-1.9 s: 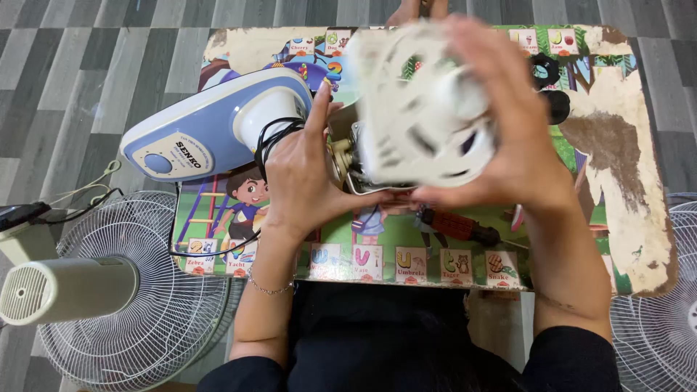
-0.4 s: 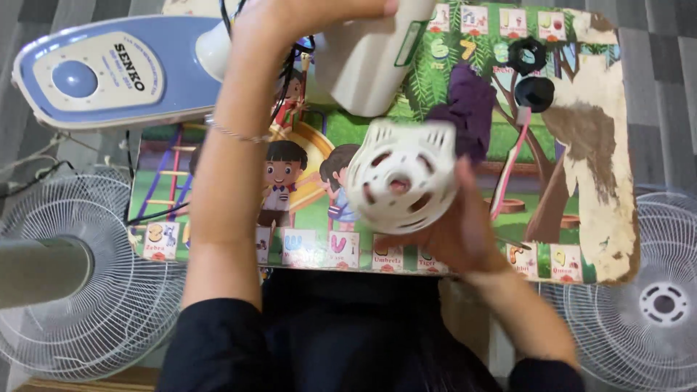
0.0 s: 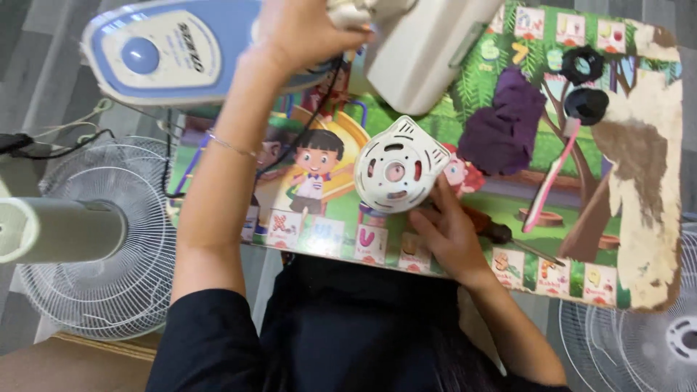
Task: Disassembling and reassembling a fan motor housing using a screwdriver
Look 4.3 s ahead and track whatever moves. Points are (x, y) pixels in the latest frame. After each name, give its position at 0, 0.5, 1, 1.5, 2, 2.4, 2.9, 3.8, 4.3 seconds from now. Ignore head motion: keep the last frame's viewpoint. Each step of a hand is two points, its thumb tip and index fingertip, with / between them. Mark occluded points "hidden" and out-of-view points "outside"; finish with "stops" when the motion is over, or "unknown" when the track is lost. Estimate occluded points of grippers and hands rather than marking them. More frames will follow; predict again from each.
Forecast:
white slotted motor cover: (399, 167) (394, 157) (394, 157) (394, 157) (394, 157) (394, 157) (394, 157) (395, 152) (396, 149)
blue and white fan body with motor: (261, 38) (298, 45) outside outside outside outside outside outside outside
purple cloth: (504, 126) (504, 126) (504, 126) (504, 126) (504, 126) (504, 126) (504, 126) (486, 117) (468, 136)
left hand: (363, 39)/(334, 11) (367, 48)/outside outside (346, 10)/outside (341, 7)/outside (337, 3)/outside (298, 11)/outside (384, 201)/(389, 182) (408, 195)/(391, 153)
right hand: (416, 225)/(436, 176) (371, 229)/(363, 210) (362, 242)/(350, 228) (359, 239)/(351, 228) (357, 239)/(351, 229) (357, 240)/(351, 231) (441, 190)/(446, 185) (448, 160)/(450, 159) (406, 190)/(419, 172)

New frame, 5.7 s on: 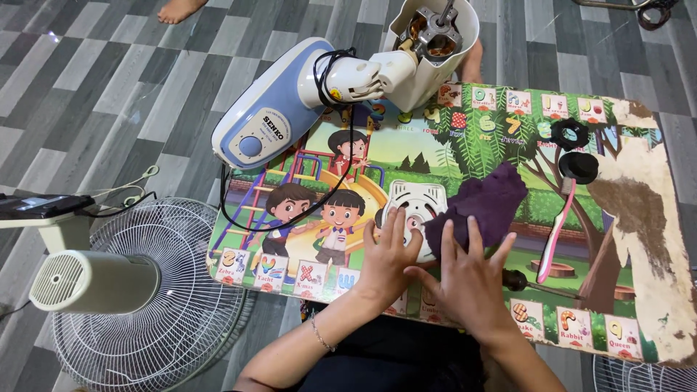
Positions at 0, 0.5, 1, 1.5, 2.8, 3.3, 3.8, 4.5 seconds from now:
white slotted motor cover: (415, 218) (411, 218) (410, 219) (409, 221) (381, 216) (387, 217) (387, 216) (381, 214)
left hand: (418, 252)/(410, 229) (428, 255)/(407, 224) (415, 259)/(406, 229) (413, 266)/(402, 233) (392, 259)/(396, 242) (396, 252)/(394, 231) (404, 255)/(395, 220) (399, 250)/(389, 222)
right hand: (405, 273)/(449, 225) (406, 278)/(442, 229) (405, 261)/(436, 207) (408, 254)/(432, 202) (410, 269)/(427, 246) (412, 269)/(418, 236) (401, 267)/(419, 226) (393, 270)/(410, 222)

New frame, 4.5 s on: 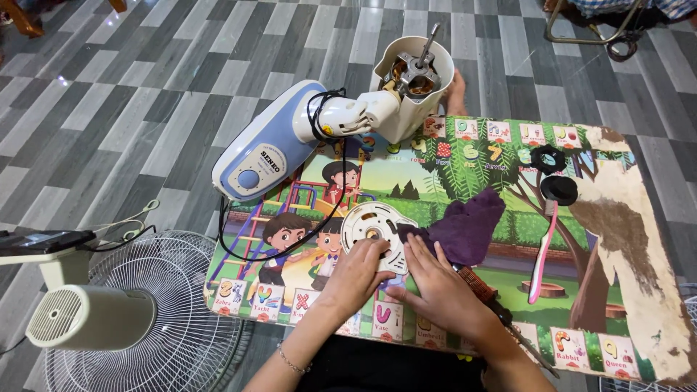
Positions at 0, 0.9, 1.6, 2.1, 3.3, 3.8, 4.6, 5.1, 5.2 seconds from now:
white slotted motor cover: (377, 236) (383, 241) (383, 244) (380, 243) (394, 264) (394, 265) (395, 275) stops
left hand: (396, 272)/(385, 244) (403, 288)/(385, 249) (395, 293)/(383, 258) (393, 285)/(379, 258) (404, 309)/(396, 264) (404, 307)/(394, 266) (394, 320)/(392, 276) (391, 320)/(391, 279) (391, 322)/(394, 284)
right hand: (390, 292)/(405, 244) (421, 258)/(419, 236) (394, 286)/(407, 258) (377, 301)/(412, 255) (418, 275)/(420, 257) (439, 265)/(440, 249) (438, 261)/(438, 240) (448, 276)/(449, 253) (447, 264)/(449, 242)

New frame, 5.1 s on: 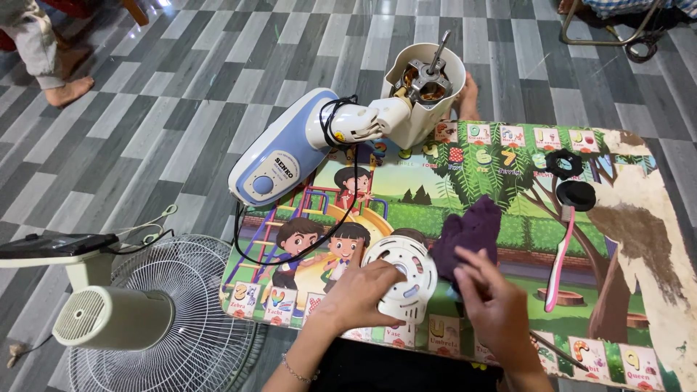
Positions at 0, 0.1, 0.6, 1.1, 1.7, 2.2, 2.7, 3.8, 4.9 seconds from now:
white slotted motor cover: (400, 277) (403, 278) (400, 278) (398, 278) (393, 263) (385, 262) (406, 282) (398, 274) (381, 259)
purple cloth: (468, 236) (470, 234) (467, 246) (465, 246) (470, 242) (465, 244) (466, 252) (468, 254) (465, 258)
left hand: (399, 321)/(398, 280) (399, 324)/(402, 285) (396, 322)/(399, 284) (394, 325)/(400, 286) (401, 318)/(406, 262) (399, 299)/(384, 243) (399, 325)/(409, 267) (421, 315)/(406, 288) (342, 246)/(360, 243)
right hand: (457, 277)/(457, 254) (455, 265)/(457, 243) (451, 291)/(448, 266) (442, 298)/(445, 259) (457, 256)/(473, 220) (442, 272)/(451, 235) (432, 306)/(442, 269) (439, 288)/(443, 258) (507, 260)/(511, 239)

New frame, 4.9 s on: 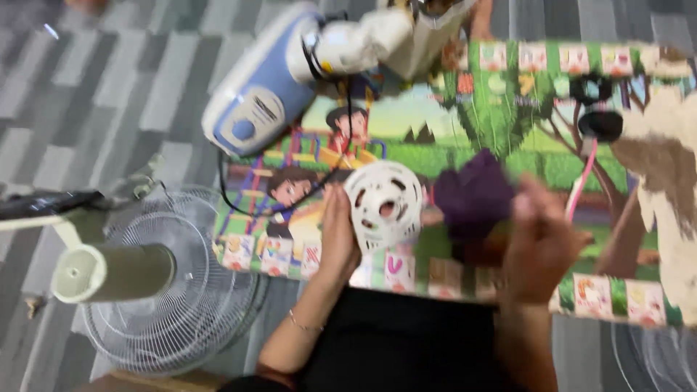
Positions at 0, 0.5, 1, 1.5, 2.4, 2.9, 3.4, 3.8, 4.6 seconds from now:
white slotted motor cover: (384, 206) (424, 221) (424, 221) (424, 224) (423, 217) (420, 216) (419, 218) (423, 216) (410, 206)
purple cloth: (476, 203) (508, 197) (502, 202) (501, 205) stops
red and black screwdriver: (528, 269) (528, 269) (528, 269) (528, 269) (528, 269) (528, 269) (528, 274) (510, 307) (489, 309)
left hand: (342, 195)/(362, 191) (416, 238)/(384, 194) (444, 263)/(408, 210) (442, 263)/(409, 212) (445, 258)/(410, 207) (444, 254)/(408, 207) (442, 262)/(408, 208) (426, 244)/(425, 188) (410, 222)/(406, 185)
right hand: (525, 203)/(531, 179) (451, 184)/(450, 156) (475, 231)/(460, 200) (474, 246)/(451, 207) (460, 258)/(447, 214) (454, 248)/(437, 213) (457, 261)/(435, 224) (459, 252)/(448, 214) (463, 226)/(462, 195)

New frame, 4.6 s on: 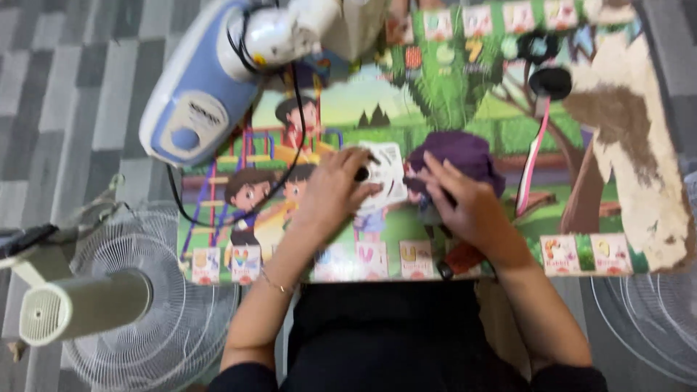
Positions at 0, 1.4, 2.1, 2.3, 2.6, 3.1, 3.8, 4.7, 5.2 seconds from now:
white slotted motor cover: (375, 175) (367, 211) (391, 224) (385, 215) (378, 205) (377, 206) (381, 207) (358, 197) (419, 226)
purple cloth: (457, 163) (444, 180) (449, 183) (446, 180) (444, 182) (443, 185) (447, 181) (532, 159) (527, 160)
left hand: (377, 191)/(368, 154) (387, 220)/(365, 202) (400, 244)/(387, 216) (389, 232)/(377, 208) (380, 222)/(368, 202) (386, 227)/(385, 197) (391, 223)/(383, 196) (366, 213)/(354, 187) (415, 259)/(414, 231)
right hand: (428, 188)/(423, 157) (429, 221)/(416, 206) (415, 219)/(398, 198) (419, 222)/(401, 203) (419, 230)/(399, 217) (424, 230)/(410, 205) (419, 211)/(407, 196) (465, 178)/(475, 164) (434, 236)/(446, 197)

